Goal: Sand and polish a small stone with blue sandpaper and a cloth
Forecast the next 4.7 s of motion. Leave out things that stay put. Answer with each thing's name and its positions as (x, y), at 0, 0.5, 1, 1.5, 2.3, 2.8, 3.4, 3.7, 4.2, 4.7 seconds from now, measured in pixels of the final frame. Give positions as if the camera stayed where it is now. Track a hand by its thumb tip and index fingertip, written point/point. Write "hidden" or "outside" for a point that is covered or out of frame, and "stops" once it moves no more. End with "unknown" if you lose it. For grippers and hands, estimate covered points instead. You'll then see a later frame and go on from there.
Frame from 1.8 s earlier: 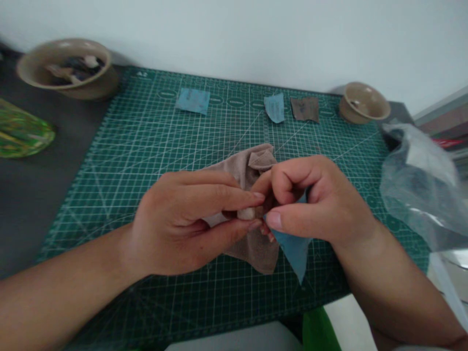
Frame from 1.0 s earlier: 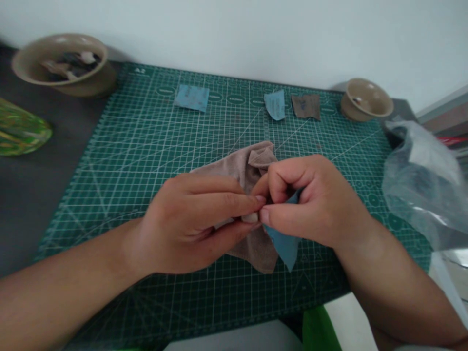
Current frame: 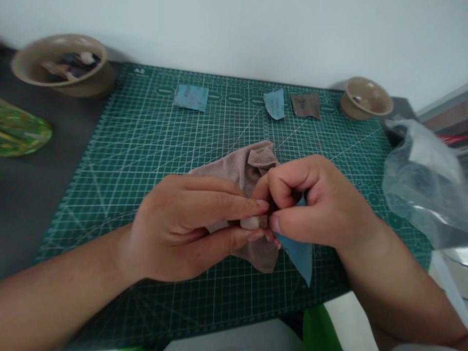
right hand: (272, 221)/(300, 217) (267, 224)/(297, 218) (266, 222)/(296, 218) (263, 223)/(293, 217) (269, 225)/(298, 219) (269, 226)/(300, 220) (267, 224)/(296, 220) (262, 226)/(293, 220) (264, 227)/(298, 217) (270, 216)/(296, 212)

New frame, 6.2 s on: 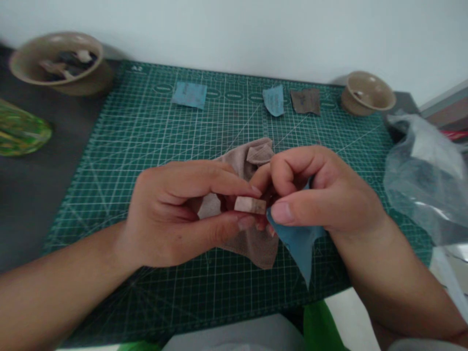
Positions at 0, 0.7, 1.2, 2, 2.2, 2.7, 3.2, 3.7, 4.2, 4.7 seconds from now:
small pale beige stone: (250, 205) (244, 218) (241, 217) (250, 227) (251, 229) (251, 229) (251, 225) stops
large blue sandpaper piece: (298, 239) (277, 239) (274, 240) (285, 250) (286, 250) (289, 253) (289, 252) (286, 250) (284, 248) (281, 246)
left hand: (262, 228)/(263, 201) (255, 220)/(263, 217) (255, 214)/(254, 218) (259, 235)/(271, 233) (259, 235)/(272, 235) (259, 237)/(275, 235) (257, 231)/(270, 232) (256, 227)/(265, 235) (257, 230)/(264, 228) (254, 229)/(262, 231)
right hand: (263, 218)/(302, 207) (251, 217)/(281, 215) (251, 213)/(278, 216) (259, 222)/(284, 225) (260, 224)/(286, 225) (263, 224)/(286, 225) (259, 226)/(289, 225) (260, 223)/(287, 224) (258, 223)/(282, 222) (260, 219)/(279, 223)

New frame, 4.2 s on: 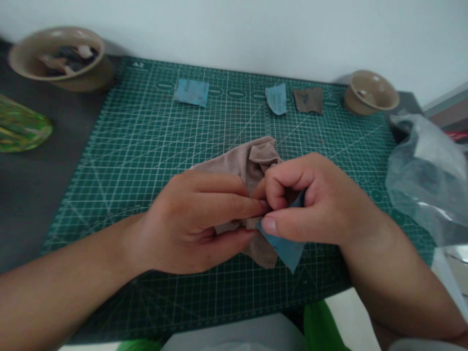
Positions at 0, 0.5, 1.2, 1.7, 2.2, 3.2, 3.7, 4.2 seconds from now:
small pale beige stone: (252, 223) (251, 224) (246, 217) (252, 218) (246, 219) (252, 222) (251, 229) (249, 207)
large blue sandpaper piece: (287, 247) (284, 245) (275, 240) (292, 246) (283, 245) (303, 247) (315, 246) (310, 236)
left hand: (260, 229)/(268, 227) (257, 228)/(265, 230) (256, 216)/(259, 225) (261, 225)/(264, 226) (262, 228)/(264, 234) (262, 230)/(267, 233) (257, 237)/(279, 229) (256, 218)/(273, 209)
right hand: (261, 222)/(286, 221) (263, 218)/(283, 222) (258, 212)/(276, 219) (259, 216)/(277, 220) (259, 218)/(277, 223) (256, 219)/(284, 221) (263, 228)/(303, 217) (262, 211)/(304, 205)

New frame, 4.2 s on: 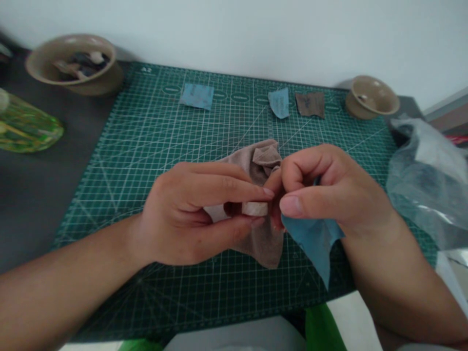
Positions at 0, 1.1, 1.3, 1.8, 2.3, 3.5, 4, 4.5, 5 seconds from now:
small pale beige stone: (254, 208) (252, 209) (252, 210) (252, 214) (253, 202) (252, 189) (251, 192) (252, 194) (249, 196)
large blue sandpaper piece: (314, 235) (292, 233) (291, 233) (287, 230) (282, 223) (282, 186) (281, 179) (285, 178) (282, 181)
left hand: (261, 218)/(278, 210) (254, 214)/(262, 210) (256, 216)/(262, 214) (262, 225)/(265, 224) (266, 219)/(267, 215) (267, 212)/(272, 185) (255, 202)/(267, 183) (256, 196)/(267, 188) (254, 195)/(266, 192)
right hand: (268, 211)/(307, 206) (253, 217)/(292, 211) (252, 217)/(290, 211) (251, 214)/(288, 207) (244, 203)/(281, 198) (252, 212)/(260, 186) (252, 203)/(264, 188) (253, 199)/(269, 190) (246, 199)/(267, 194)

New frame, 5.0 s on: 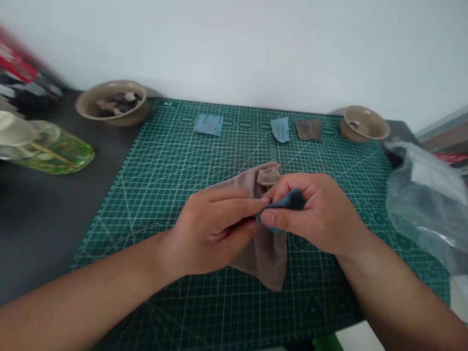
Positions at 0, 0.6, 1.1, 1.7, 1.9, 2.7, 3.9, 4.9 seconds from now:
small pale beige stone: (255, 217) hidden hidden (258, 228) (259, 233) (262, 238) (259, 227) (254, 222)
large blue sandpaper piece: (284, 203) (282, 204) (281, 205) (288, 212) (290, 214) (294, 218) stops
left hand: (259, 216)/(270, 214) (260, 215)/(270, 210) (262, 217)/(270, 212) (267, 234)/(270, 226) (266, 241)/(272, 229) (271, 252)/(276, 232) (266, 231)/(272, 219) (257, 229)/(262, 226)
right hand: (253, 220)/(271, 215) (250, 216)/(273, 216) (251, 217)/(273, 220) (254, 240)/(281, 225) (259, 242)/(285, 228) (267, 249)/(294, 233) (263, 225)/(289, 228) (266, 229)/(293, 232)

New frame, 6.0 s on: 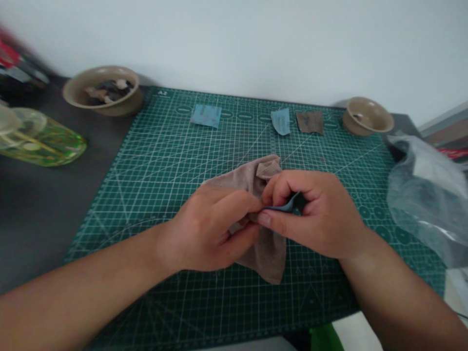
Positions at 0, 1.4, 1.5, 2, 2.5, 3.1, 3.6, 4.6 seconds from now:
small pale beige stone: (254, 216) (254, 221) (257, 219) (254, 222) (256, 220) (252, 192) (250, 184) (261, 201)
large blue sandpaper piece: (285, 207) (285, 207) (288, 207) (285, 208) (288, 207) (299, 205) (298, 198) (289, 205)
left hand: (257, 217)/(256, 223) (258, 226)/(260, 228) (259, 226)/(261, 228) (259, 227)/(261, 228) (263, 228)/(262, 229) (267, 208)/(259, 201) (263, 197)/(270, 183) (273, 196)/(258, 202)
right hand: (257, 217)/(277, 218) (262, 217)/(278, 219) (265, 216)/(279, 219) (264, 218)/(279, 220) (270, 218)/(285, 218) (274, 214)/(300, 215) (273, 202)/(298, 207) (274, 203)/(283, 211)

